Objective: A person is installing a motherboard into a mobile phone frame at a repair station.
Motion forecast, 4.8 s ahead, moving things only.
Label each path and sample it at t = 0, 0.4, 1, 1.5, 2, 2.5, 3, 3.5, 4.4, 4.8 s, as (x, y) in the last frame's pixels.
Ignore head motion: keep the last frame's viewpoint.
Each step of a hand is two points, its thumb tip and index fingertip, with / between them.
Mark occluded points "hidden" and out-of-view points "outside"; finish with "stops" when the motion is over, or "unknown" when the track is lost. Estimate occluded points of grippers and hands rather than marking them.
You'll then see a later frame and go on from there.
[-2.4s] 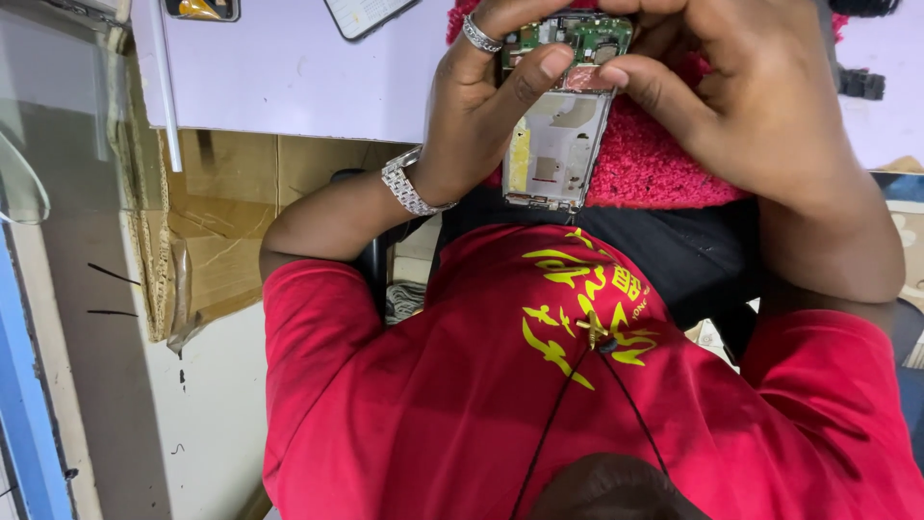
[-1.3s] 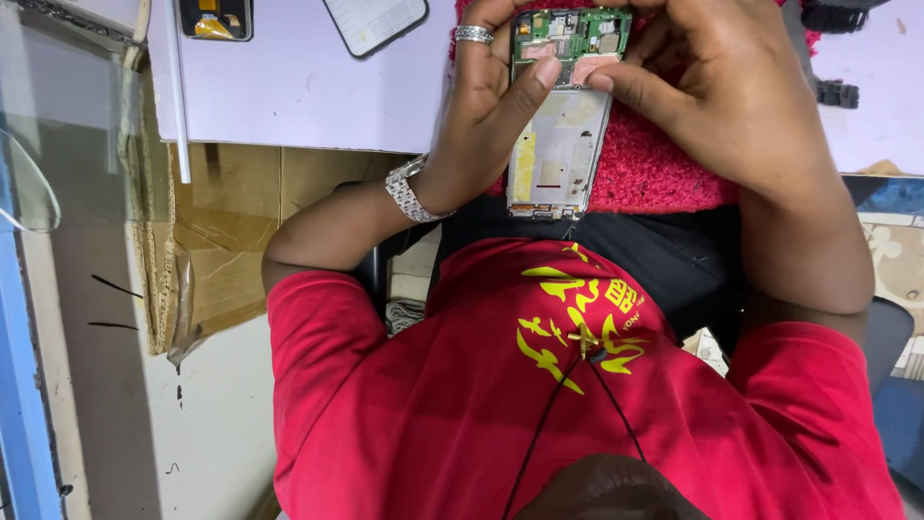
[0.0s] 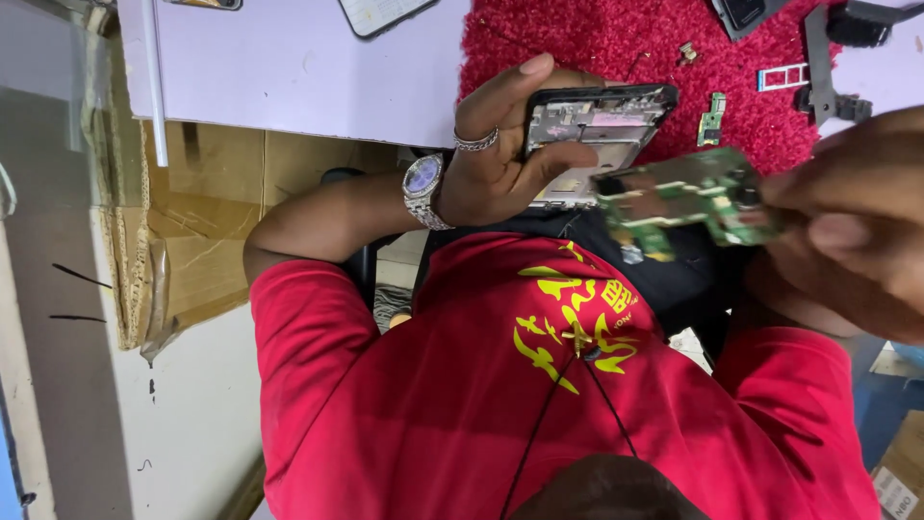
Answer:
green phone motherboard: (681, 199) (747, 82) (744, 34) (673, 47) (665, 49) (623, 49) (636, 38) (629, 25) (607, 54) (591, 52)
silver phone frame: (589, 144) (585, 118) (590, 117) (595, 121) (594, 121) (583, 124) (583, 124) (586, 107) (584, 111) (583, 120)
left hand: (590, 153)/(530, 75) (589, 94)/(539, 10) (594, 90)/(589, 33) (596, 89)/(587, 57) (595, 86)/(585, 53) (561, 60)/(554, 46) (558, 53)/(563, 63) (581, 83)/(567, 21) (562, 79)/(595, 44) (544, 85)/(577, 38)
right hand: (783, 240)/(809, 229) (752, 115)/(765, 96) (786, 69)/(778, 66) (709, 17)/(718, 57) (694, 28)/(761, 26) (625, 88)/(687, 40) (660, 34)/(691, 75) (671, 11)/(668, 33) (612, 95)/(656, 125) (587, 107)/(600, 94)

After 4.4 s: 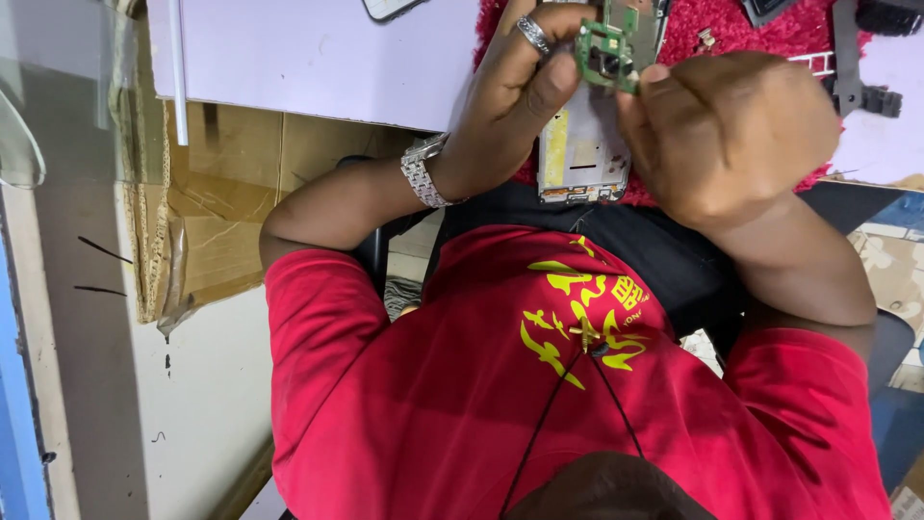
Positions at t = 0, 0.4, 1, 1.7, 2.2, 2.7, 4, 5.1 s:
green phone motherboard: (618, 40) (600, 38) (644, 49) (606, 52) (608, 42) (599, 51) (608, 50) (607, 58)
silver phone frame: (592, 98) (591, 107) (594, 125) (594, 120) (590, 108) (587, 107) (595, 109) (600, 116)
left hand: (570, 64)/(606, 31) (551, 69)/(588, 24) (595, 105)/(613, 51) (583, 94)/(594, 59) (607, 112)/(568, 7) (609, 110)/outside (583, 79)/outside (596, 92)/(567, 8)
right hand: (622, 83)/(667, 115) (595, 94)/(609, 81) (608, 84)/(624, 75) (609, 64)/(664, 10) (604, 53)/outside (585, 78)/(659, 1) (655, 49)/(694, 52) (663, 36)/(720, 41)

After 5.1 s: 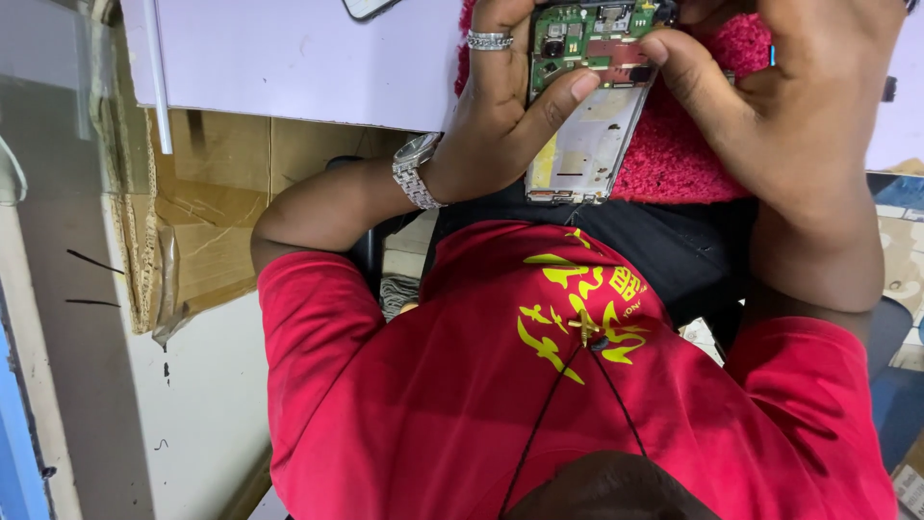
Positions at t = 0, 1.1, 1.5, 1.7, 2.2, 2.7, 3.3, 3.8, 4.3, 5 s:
green phone motherboard: (596, 46) (602, 52) (599, 53) (599, 56) (601, 67) (613, 83) (616, 66) (638, 57) (618, 19) (595, 25)
left hand: (586, 81)/outside (582, 84)/(567, 35) (585, 91)/(562, 21) (586, 91)/(564, 18) (587, 95)/(566, 37) (593, 102)/(584, 70) (593, 85)/(581, 34) (606, 79)/(601, 10) (541, 49)/(576, 7) (560, 29)/(578, 4)
right hand: (653, 21)/(712, 24) (643, 77)/(666, 72) (674, 13)/(691, 19) (664, 17)/(695, 24) (654, 75)/(678, 79) (771, 48)/(775, 47) (660, 78)/(689, 32) (715, 56)/(722, 47) (683, 26)/(687, 39) (644, 33)/(675, 44)

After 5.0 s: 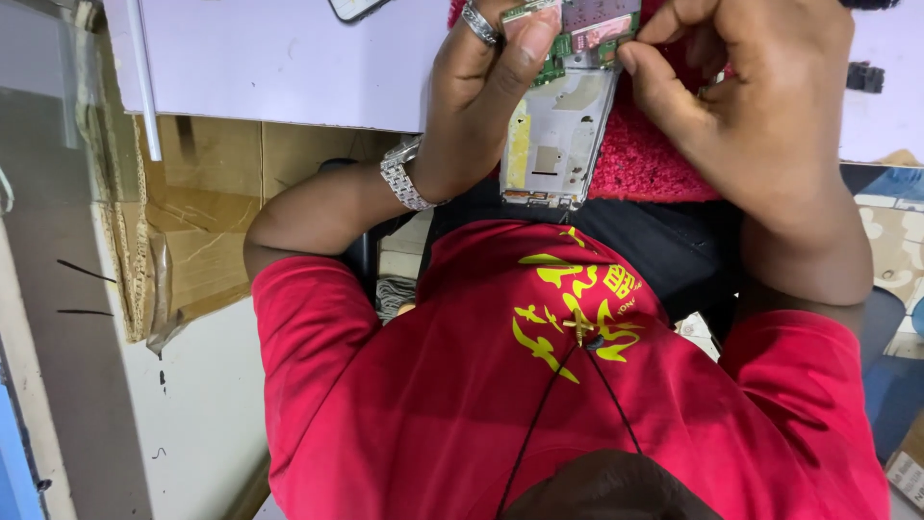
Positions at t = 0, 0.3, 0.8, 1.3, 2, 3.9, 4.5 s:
left hand: (539, 34)/(556, 10) (539, 39)/(547, 46) (539, 43)/(540, 57) (539, 48)/(550, 46) (535, 35)/(552, 20) (530, 19)/outside (528, 32)/(531, 43)
right hand: (623, 36)/(654, 46) (631, 27)/(657, 40) (636, 24)/(657, 32) (639, 24)/(654, 38) (639, 28)/(660, 39) outside/(682, 23) (646, 32)/(667, 21)

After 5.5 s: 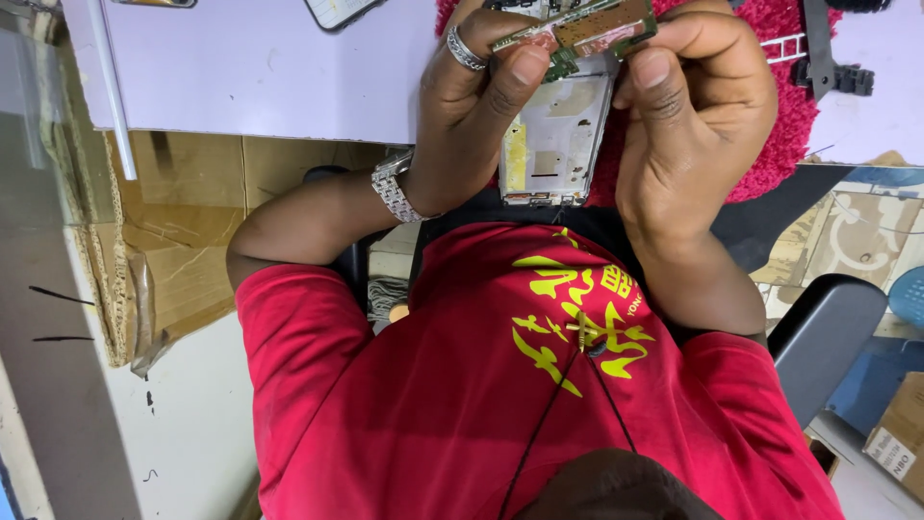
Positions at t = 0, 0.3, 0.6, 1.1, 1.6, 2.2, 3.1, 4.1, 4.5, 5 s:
green phone motherboard: (576, 36) (578, 39) (582, 41) (577, 42) (584, 49) (581, 41) (578, 37) (599, 71) (602, 81) (641, 24)
silver phone frame: (557, 104) (557, 105) (560, 105) (557, 105) (561, 110) (560, 108) (561, 113) (572, 124) (574, 114) (567, 102)
left hand: (533, 54)/(544, 43) (534, 57)/(547, 43) (538, 65)/(551, 48) (534, 62)/(547, 48) (542, 72)/(555, 59) (539, 61)/(548, 52) (539, 49)/(544, 56) (572, 65)/(568, 72) (550, 54)/(585, 31) (571, 69)/(554, 12)
right hand: (649, 51)/(660, 44) (659, 43)/(662, 40) (667, 45)/(661, 45) (656, 44)/(663, 44) (667, 53)/(668, 54) (678, 48)/(664, 44) (669, 46)/(656, 41) (655, 61)/(660, 42) (654, 72)/(648, 65) (651, 44)/outside

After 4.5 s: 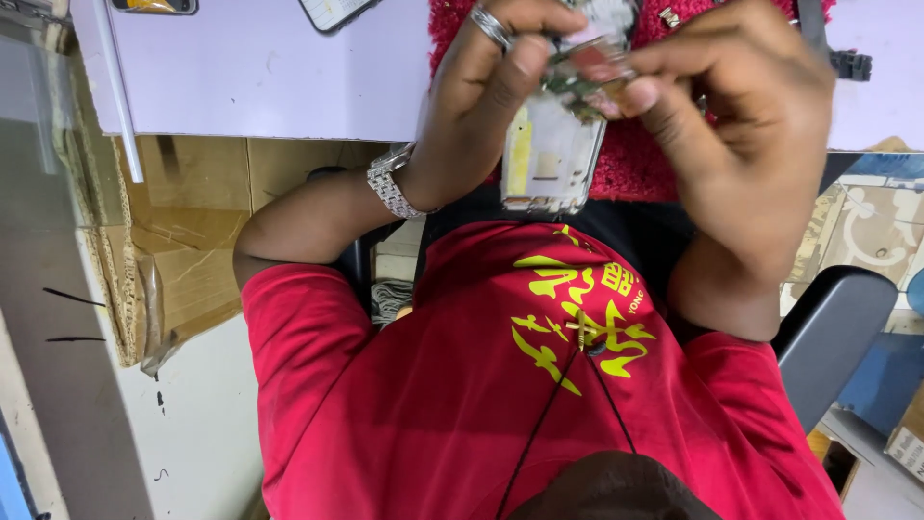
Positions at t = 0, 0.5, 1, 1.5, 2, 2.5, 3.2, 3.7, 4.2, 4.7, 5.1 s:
green phone motherboard: (589, 77) (627, 19) (598, 27) (572, 30) (571, 30) (565, 30) (603, 32) (594, 25) (595, 40) (610, 30) (632, 41)
silver phone frame: (563, 110) (558, 99) (558, 95) (557, 95) (559, 95) (557, 93) (541, 94) (527, 115) (551, 99) stops
left hand: (536, 51)/(572, 28) (561, 66)/(542, 11) (545, 56)/(525, 3) (569, 75)/outside (569, 83)/outside (565, 81)/outside (528, 49)/outside (523, 45)/(527, 6) (522, 46)/(526, 6) (558, 71)/outside (551, 58)/(561, 8)
right hand: (639, 66)/(634, 60) (637, 40)/outside (647, 23)/(685, 30) (620, 25)/(646, 43) (628, 25)/(647, 42) (619, 24)/(637, 43) (556, 71)/(577, 113) (518, 84)/(537, 68) (650, 17)/(706, 2) (669, 36)/(734, 25) (659, 90)/(712, 112)

